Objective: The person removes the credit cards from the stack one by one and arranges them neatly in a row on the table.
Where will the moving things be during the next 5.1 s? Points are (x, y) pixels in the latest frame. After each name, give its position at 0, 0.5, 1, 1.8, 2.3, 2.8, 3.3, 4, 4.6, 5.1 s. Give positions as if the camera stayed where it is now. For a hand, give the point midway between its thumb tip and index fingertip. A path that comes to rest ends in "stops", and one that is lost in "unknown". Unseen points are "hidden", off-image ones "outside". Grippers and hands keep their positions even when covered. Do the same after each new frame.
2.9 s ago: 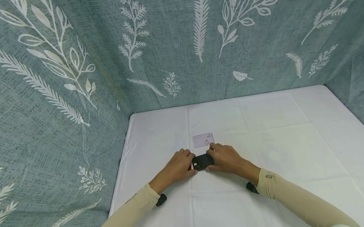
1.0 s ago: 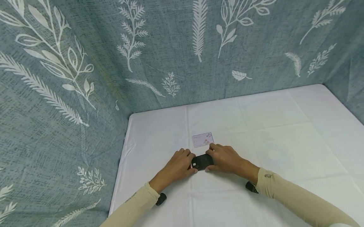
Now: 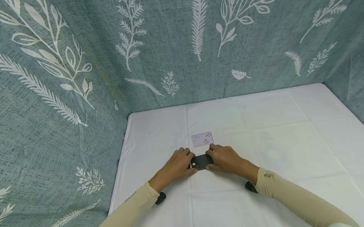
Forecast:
left hand: (188, 162) (188, 162) (189, 162) (188, 162) (188, 162) (189, 162) (189, 162) (188, 162) (187, 156) (187, 149)
right hand: (199, 160) (199, 160) (200, 159) (200, 159) (200, 160) (200, 159) (200, 159) (200, 160) (201, 155) (201, 144)

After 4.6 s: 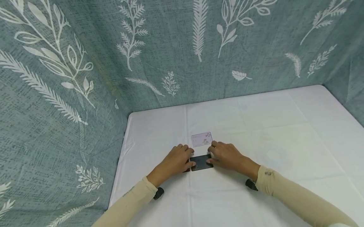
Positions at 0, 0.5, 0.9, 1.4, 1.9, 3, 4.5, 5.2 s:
left hand: (187, 157) (186, 149) (185, 144) (185, 142) (187, 141) stops
right hand: (200, 155) (201, 144) (200, 141) (199, 139) stops

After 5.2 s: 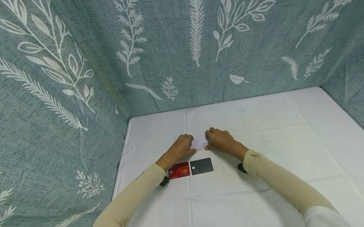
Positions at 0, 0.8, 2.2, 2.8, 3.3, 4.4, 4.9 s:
pale lavender floral card: (200, 143) (201, 142) (205, 144) (207, 145) (209, 146) (212, 150) (214, 152)
left hand: (188, 143) (188, 143) (192, 145) (193, 146) (195, 147) (198, 151) (199, 153)
right hand: (198, 142) (198, 141) (202, 143) (204, 144) (207, 144) (210, 148) (211, 150)

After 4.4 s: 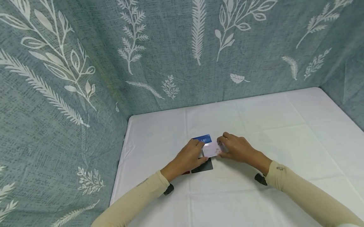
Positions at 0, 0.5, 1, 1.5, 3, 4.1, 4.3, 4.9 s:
pale lavender floral card: (212, 149) (213, 151) (216, 152) (218, 153) (221, 156) stops
left hand: (198, 150) (199, 152) (201, 154) (202, 154) (206, 157) stops
right hand: (210, 147) (211, 149) (213, 151) (215, 152) (219, 155) stops

